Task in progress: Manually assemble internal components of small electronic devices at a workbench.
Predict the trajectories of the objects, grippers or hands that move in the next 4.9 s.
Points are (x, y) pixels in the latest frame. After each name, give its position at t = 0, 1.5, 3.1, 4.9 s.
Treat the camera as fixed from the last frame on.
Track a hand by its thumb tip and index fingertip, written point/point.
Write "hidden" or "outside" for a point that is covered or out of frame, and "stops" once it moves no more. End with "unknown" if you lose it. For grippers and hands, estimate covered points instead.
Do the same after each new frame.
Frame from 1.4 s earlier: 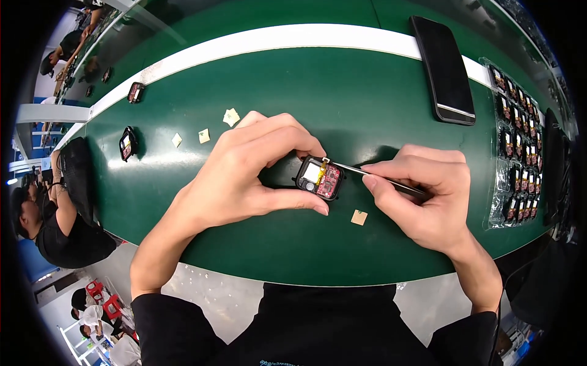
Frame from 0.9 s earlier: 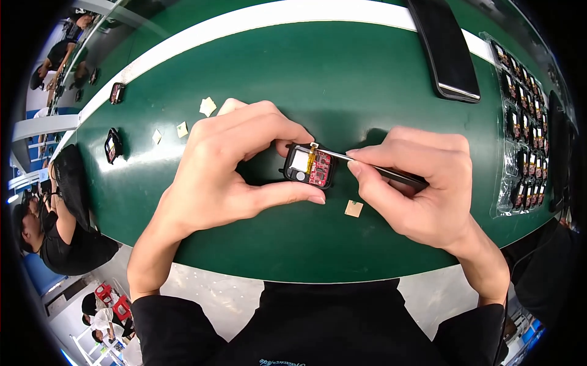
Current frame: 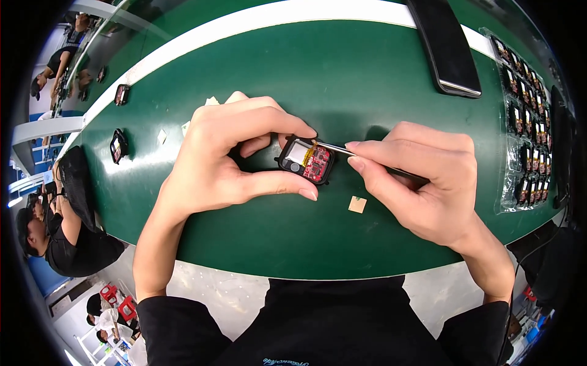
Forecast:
metal tweezers: (371, 161) (375, 166) (372, 167) (369, 176)
open black smartwatch case with red circuit board: (306, 160) (303, 166) (305, 163) (301, 173)
left hand: (301, 197)/(301, 132) (301, 205)/(302, 145) (304, 201)/(305, 134) (298, 213)/(301, 151)
right hand: (365, 161)/(359, 155) (363, 168)/(354, 156) (365, 165)/(358, 151) (359, 171)/(349, 166)

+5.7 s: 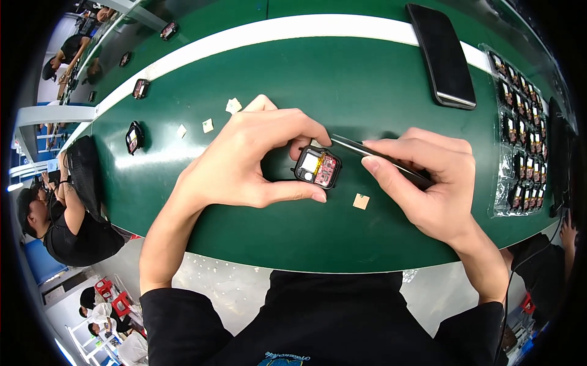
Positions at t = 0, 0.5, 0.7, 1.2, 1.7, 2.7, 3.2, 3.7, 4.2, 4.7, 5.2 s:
metal tweezers: (381, 159) (358, 167) (377, 163) (521, 176) (523, 170) (388, 170) (382, 168) (378, 167) (384, 168) (371, 166) (381, 169)
open black smartwatch case with red circuit board: (317, 167) (329, 169) (349, 167) (506, 163) stops
open black smartwatch case with red circuit board: (169, 30) (169, 30) (169, 30) (190, 11) (312, 117) (334, 163) (331, 164) (333, 159) (330, 161) (333, 162) (327, 168)
left hand: (316, 200)/(320, 147) (306, 191)/(340, 135) (300, 168)/(324, 118) (205, 12)/(195, 2) (309, 134)/(341, 83) (318, 187)/(336, 138) (318, 197)/(331, 141) (325, 189)/(327, 140) (317, 188)/(325, 141) (316, 187)/(327, 140) (310, 199)/(323, 145)
right hand: (373, 164)/(370, 154) (334, 191)/(342, 155) (354, 189)/(363, 153) (503, 177)/(519, 166) (514, 160)/(517, 145) (378, 167)/(373, 159) (375, 167)/(369, 158) (367, 167)/(363, 155) (375, 168)/(370, 158) (373, 169)/(373, 154) (372, 172)/(365, 158)

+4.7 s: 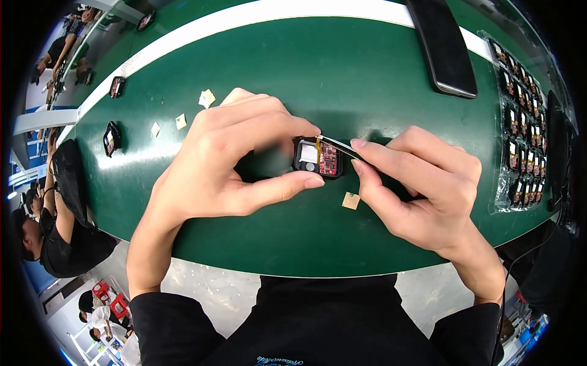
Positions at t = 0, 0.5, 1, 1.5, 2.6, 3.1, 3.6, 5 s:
metal tweezers: (363, 160) (374, 164) (372, 168) (371, 170) (347, 162) (513, 202) (502, 201) (380, 153)
open black smartwatch case with red circuit board: (318, 157) (312, 165) (310, 167) (313, 168) (337, 169) (511, 192) hidden (508, 189)
open black smartwatch case with red circuit board: (146, 20) (146, 20) (146, 20) (146, 20) (146, 20) outside (322, 110) (319, 146)
left hand: (301, 184)/(312, 132) (295, 198)/(308, 138) (294, 198)/(308, 141) (297, 195)/(308, 144) (283, 174)/(309, 111) outside (309, 129)/(347, 62) (307, 181)/(317, 120)
right hand: (365, 164)/(364, 147) (364, 167)/(356, 152) (362, 170)/(354, 160) (365, 170)/(361, 166) (338, 185)/(344, 146) (498, 191)/(518, 187) (489, 194)/(496, 181) (370, 151)/(362, 136)

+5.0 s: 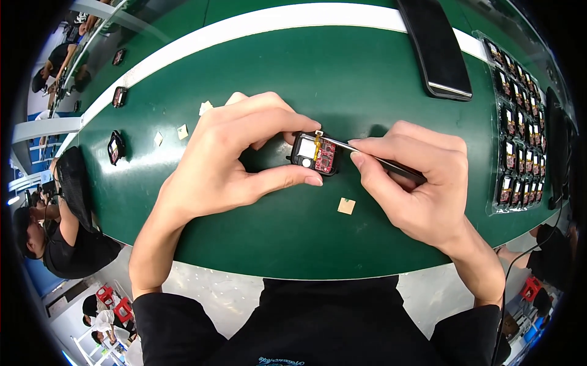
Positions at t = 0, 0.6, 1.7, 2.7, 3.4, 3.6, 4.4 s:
metal tweezers: (374, 158) (362, 151) (374, 161) (384, 147) (387, 145) (388, 144) (378, 159)
open black smartwatch case with red circuit board: (315, 153) (315, 150) (311, 160) (309, 158) (340, 63) stops
open black smartwatch case with red circuit board: (118, 57) (118, 57) (118, 57) (118, 57) (118, 57) (165, 26) (299, 169)
left hand: (305, 186)/(313, 128) (306, 177)/(311, 125) (300, 190)/(311, 140) (301, 183)/(315, 139) (175, 27)/(153, 19) (186, 27)/(170, 8) (289, 189)/(296, 141)
right hand: (364, 157)/(356, 142) (368, 157)/(362, 138) (364, 160)/(353, 146) (374, 150)/(369, 129) unknown

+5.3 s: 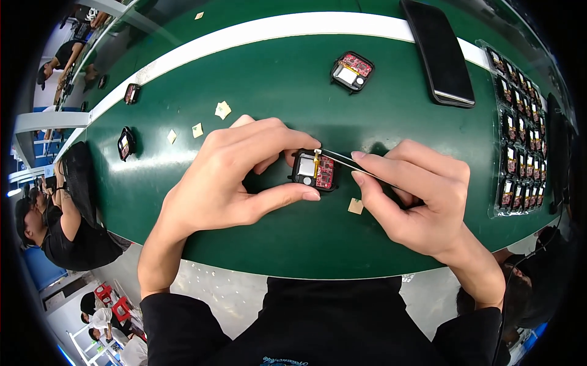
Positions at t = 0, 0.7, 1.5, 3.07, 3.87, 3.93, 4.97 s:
metal tweezers: (363, 170) (370, 179) (372, 187) hidden hidden hidden hidden
open black smartwatch case with red circuit board: (314, 170) (312, 176) (313, 176) (272, 136) (358, 140) stops
left hand: (307, 201)/(313, 145) (296, 205)/(311, 153) (302, 203)/(315, 158) (258, 153)/(260, 112) unknown
right hand: (368, 177)/(364, 162) (366, 176)/(358, 167) (362, 179)/(355, 171) (393, 267)/(389, 268) (456, 257)/(459, 265) (454, 248)/(458, 256) (413, 220)/(418, 223)

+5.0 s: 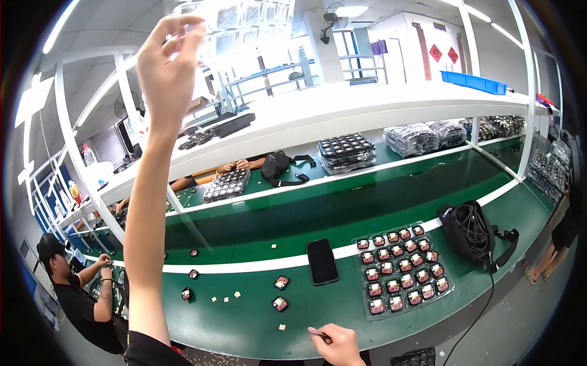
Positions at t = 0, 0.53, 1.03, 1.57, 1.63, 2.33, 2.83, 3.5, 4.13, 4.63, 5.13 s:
metal tweezers: (321, 335) hidden hidden hidden hidden (309, 314) stops
open black smartwatch case with red circuit board: (282, 282) (282, 282) (282, 282) (282, 282) (282, 282) (282, 282) (282, 282) (285, 285) (406, 257) (402, 258) (402, 258)
open black smartwatch case with red circuit board: (280, 304) (280, 304) (280, 304) (280, 304) (280, 304) (280, 304) (277, 300) hidden hidden hidden (367, 238)
open black smartwatch case with red circuit board: (194, 253) (194, 253) (194, 253) (194, 253) (194, 253) (194, 253) (215, 250) (239, 279) (238, 278) (241, 279) (254, 300)
clear plastic compartment tray: (240, 23) (349, 258) (399, 273) (405, 272) (404, 271) (392, 268) stops
left hand: (209, 32)/(212, 27) (290, 294)/(290, 284) (360, 239)/(359, 225) (377, 233)/(378, 229) (376, 232)/(377, 227) (213, 258)/(203, 243) (220, 253)/(217, 244) (244, 285)/(243, 273) (239, 284)/(240, 273) (241, 285)/(241, 274) (262, 314)/(262, 294)
right hand: (313, 331)/(320, 335) (443, 309)/(432, 297) (433, 295)/(428, 312) (426, 295)/(431, 313) (425, 295)/(430, 314) (297, 318)/(303, 303) (282, 307)/(289, 296) (288, 290)/(294, 282) (409, 266)/(409, 251) (418, 222)/(434, 219) (338, 327)/(338, 310)

